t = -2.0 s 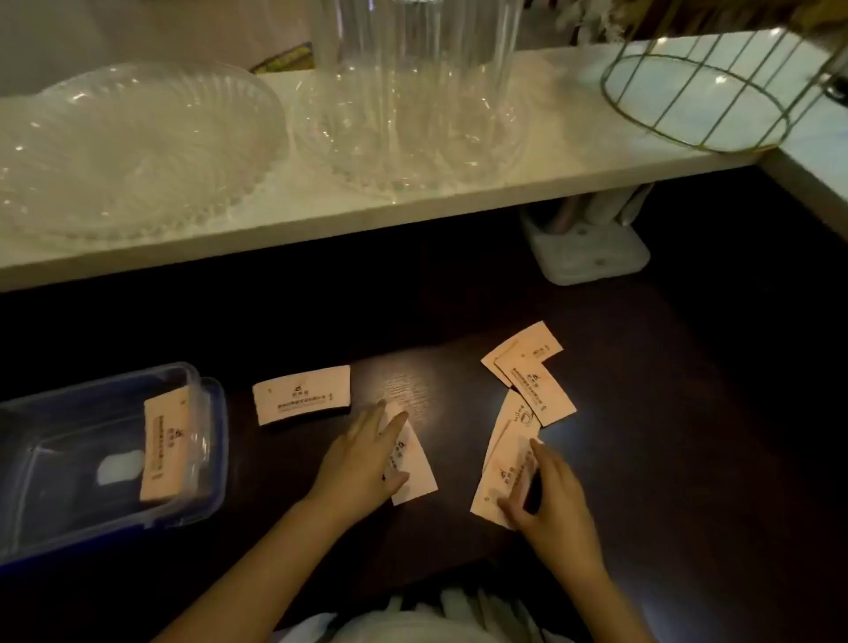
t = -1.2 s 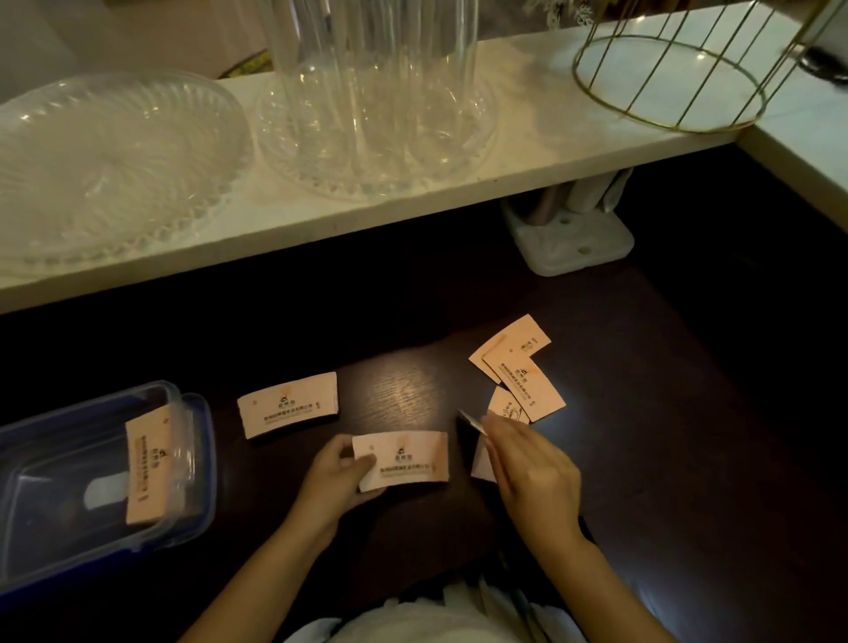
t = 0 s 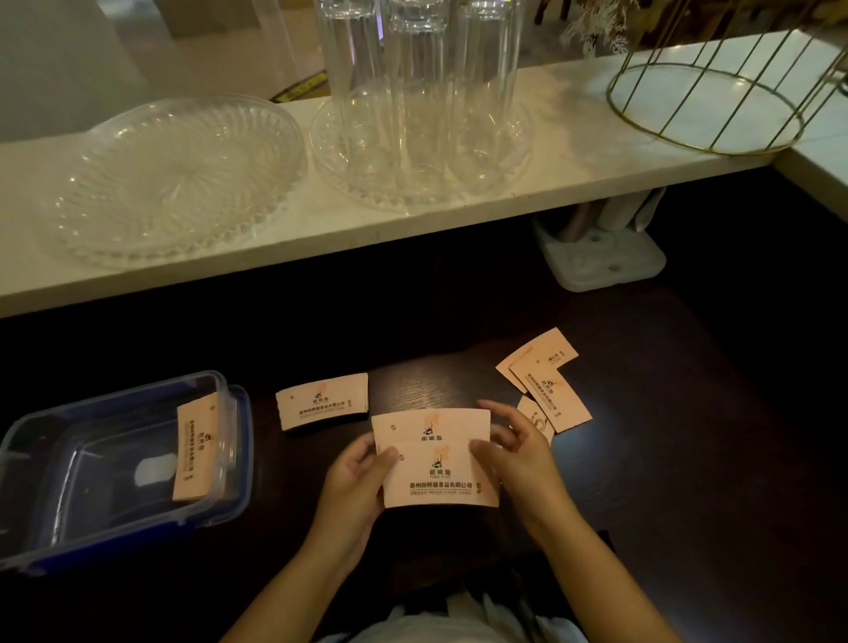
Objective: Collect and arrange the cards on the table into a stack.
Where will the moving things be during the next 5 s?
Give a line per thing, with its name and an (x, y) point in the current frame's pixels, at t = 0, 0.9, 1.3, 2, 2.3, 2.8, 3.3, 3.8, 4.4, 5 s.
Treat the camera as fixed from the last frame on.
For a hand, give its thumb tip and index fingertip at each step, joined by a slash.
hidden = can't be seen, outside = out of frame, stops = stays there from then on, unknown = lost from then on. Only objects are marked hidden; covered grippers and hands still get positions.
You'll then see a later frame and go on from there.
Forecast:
peach printed card: (429, 424) (393, 417) (417, 404) (403, 400) (408, 413) (424, 393) (402, 390) (385, 397) (419, 410) (441, 451)
peach printed card: (440, 473) (410, 454) hidden hidden hidden hidden hidden hidden hidden hidden
peach printed card: (535, 420) (526, 423) (441, 448) (423, 426) hidden hidden hidden hidden hidden hidden
peach printed card: (551, 391) (551, 391) (551, 391) (546, 384) (480, 389) (456, 413) (428, 414) (408, 413) hidden hidden
peach printed card: (538, 354) (538, 354) (538, 354) (538, 354) (538, 354) (538, 354) (533, 358) (514, 355) (431, 444) hidden
left hand: (399, 453)/(401, 432) (366, 447)/(372, 430) (388, 435)/(398, 421) (383, 443)/(384, 423) (403, 435)/(406, 417) (413, 433)/(411, 408) (388, 439)/(378, 415) (375, 441)/(367, 421) (401, 444)/(400, 420) (398, 445)/(406, 436)
right hand: (470, 441)/(477, 404) (581, 401)/(562, 412) (472, 444)/(464, 432) (557, 413)/(578, 394) (504, 430)/(514, 379) (483, 446)/(476, 387) (532, 377)/(566, 331) (550, 353)/(543, 348) (450, 443)/(453, 364) (457, 458)/(450, 411)

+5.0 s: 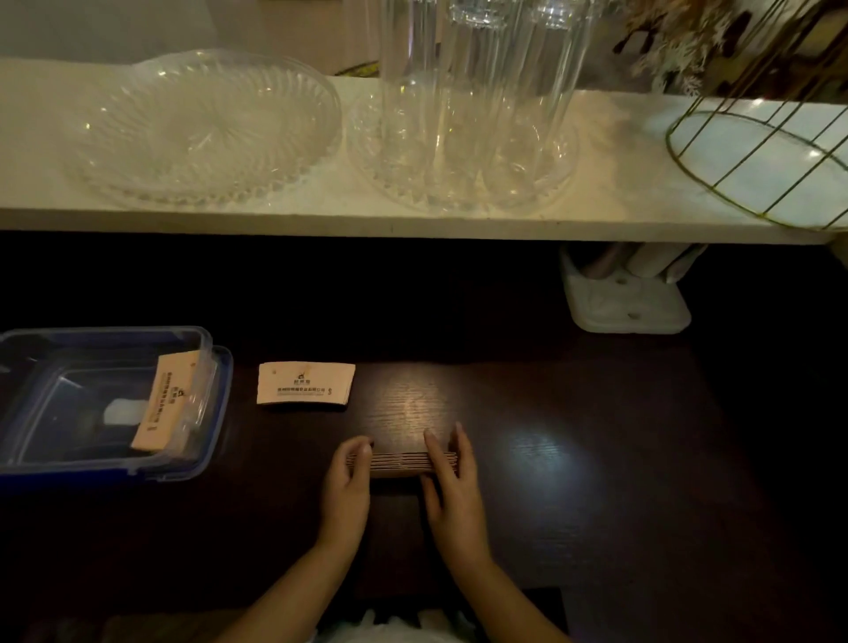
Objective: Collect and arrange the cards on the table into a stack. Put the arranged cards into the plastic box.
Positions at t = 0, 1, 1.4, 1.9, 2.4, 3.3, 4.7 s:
peach printed card: (408, 463) (384, 434) (306, 385) (311, 388) (321, 397) (379, 432) (330, 401)
stack of peach printed cards: (305, 383) (305, 383) (308, 388) (312, 393) (322, 382) (379, 425) hidden
left hand: (366, 445)/(377, 438) (347, 443)/(334, 419) (267, 384)/(253, 372) (277, 391)/(276, 382) (300, 395)/(292, 372) (342, 411)/(347, 404) (328, 410)/(320, 394)
right hand: (422, 474)/(427, 424) (409, 439)/(420, 406) (339, 385)/(358, 361) (335, 397)/(349, 376) (341, 417)/(372, 357) (402, 446)/(427, 395) (357, 401)/(359, 377)

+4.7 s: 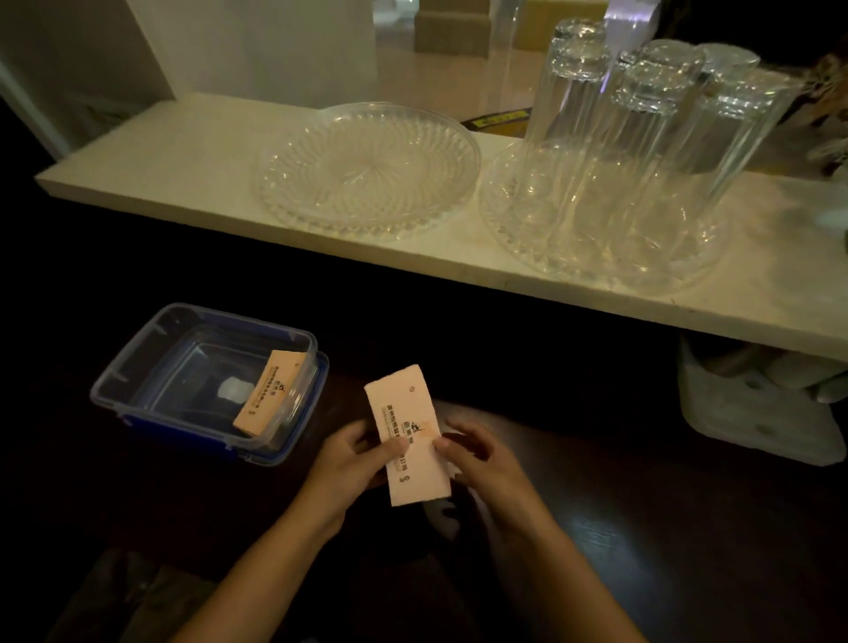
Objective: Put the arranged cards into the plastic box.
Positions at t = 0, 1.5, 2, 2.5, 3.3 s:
peach printed card: (408, 435) (221, 379) (229, 386) (245, 394) (227, 389)
left hand: (404, 443)/(401, 425) (211, 373)/(216, 370) (220, 376)/(229, 375) (235, 381)/(247, 382) (225, 365)/(232, 380)
right hand: (434, 444)/(439, 419) (248, 392)/(279, 344) (244, 397)/(266, 354) (245, 397)/(280, 368) (248, 401)/(274, 364)

